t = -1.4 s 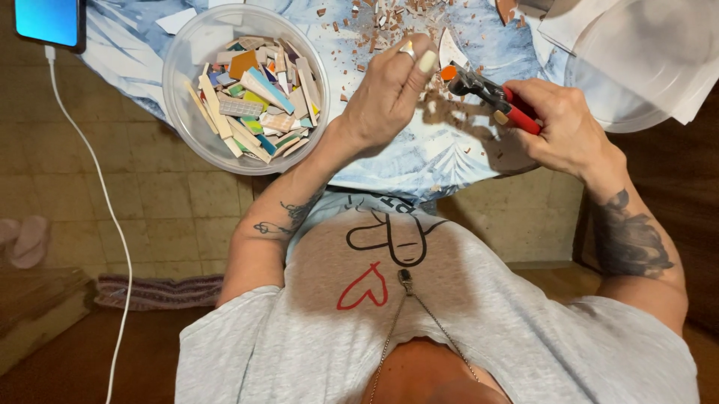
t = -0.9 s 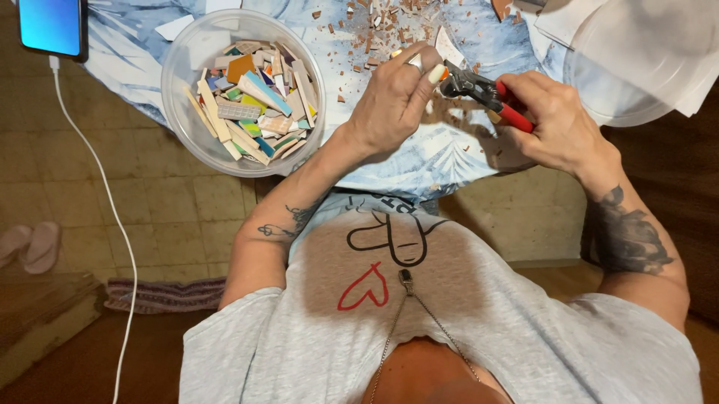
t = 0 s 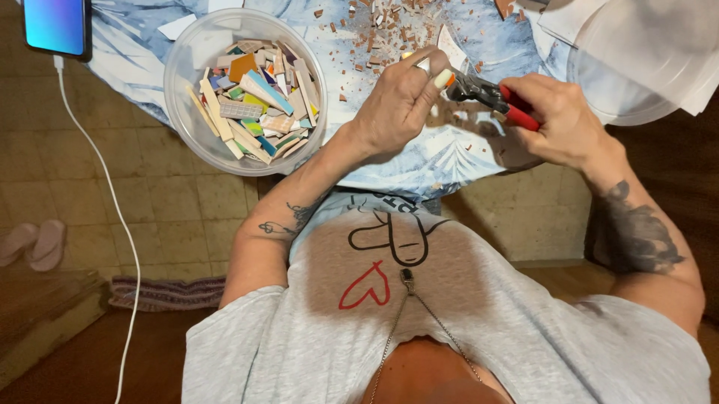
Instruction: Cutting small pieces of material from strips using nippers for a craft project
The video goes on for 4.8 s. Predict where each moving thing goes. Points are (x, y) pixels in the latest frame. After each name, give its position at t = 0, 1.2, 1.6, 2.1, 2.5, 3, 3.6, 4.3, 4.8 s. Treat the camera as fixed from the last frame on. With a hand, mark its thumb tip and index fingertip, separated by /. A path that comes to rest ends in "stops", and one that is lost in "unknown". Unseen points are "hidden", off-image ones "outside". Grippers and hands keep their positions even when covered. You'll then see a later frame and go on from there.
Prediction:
red-handled tile nippers: (490, 97) (489, 99) (491, 102) (492, 101) (490, 99) (493, 102) (492, 103) (492, 104) (488, 77)
left hand: (440, 78)/(437, 88) (442, 79)/(419, 105) (447, 85)/(434, 105) (449, 82)/(445, 99) (444, 82)/(441, 102) (448, 88)/(439, 109) (451, 86)/(440, 100) (452, 89)/(443, 110) (440, 75)/(438, 92)
right hand: (513, 118)/(501, 91) (504, 117)/(509, 115) (527, 129)/(504, 87) (527, 126)/(504, 95) (520, 125)/(507, 92) (527, 128)/(505, 86) (528, 128)/(507, 90) (526, 129)/(502, 92) (494, 111)/(524, 68)

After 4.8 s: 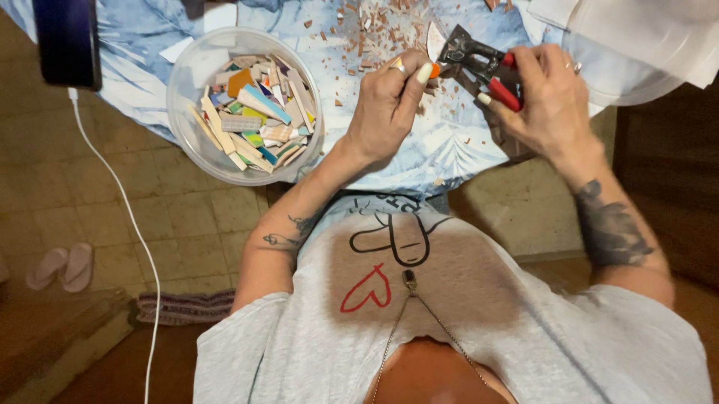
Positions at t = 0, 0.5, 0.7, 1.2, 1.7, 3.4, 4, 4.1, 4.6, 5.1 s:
small orange tile piece: (434, 71) (422, 76) (420, 80) hidden hidden hidden hidden hidden hidden hidden
round translucent plastic lid: (625, 49) (625, 49) (625, 49) (625, 49) (625, 49) hidden (273, 91) (277, 92) (275, 92) (287, 72)
clear plastic tub of tile strips: (245, 108) (245, 108) (245, 108) (245, 108) (245, 108) (245, 108) (245, 108) (245, 108) (249, 113) (257, 99)
left hand: (425, 70)/(426, 87) (416, 99)/(428, 81) (417, 110)/(426, 88) (316, 126)/(319, 69) (233, 79)/(265, 28) (148, 191)/(128, 155) (163, 174)/(125, 131) (178, 161)/(145, 124) (187, 150)/(173, 130) (163, 162)/(183, 153)
right hand: (490, 101)/(516, 55) (460, 98)/(509, 56) (453, 101)/(472, 52) unknown

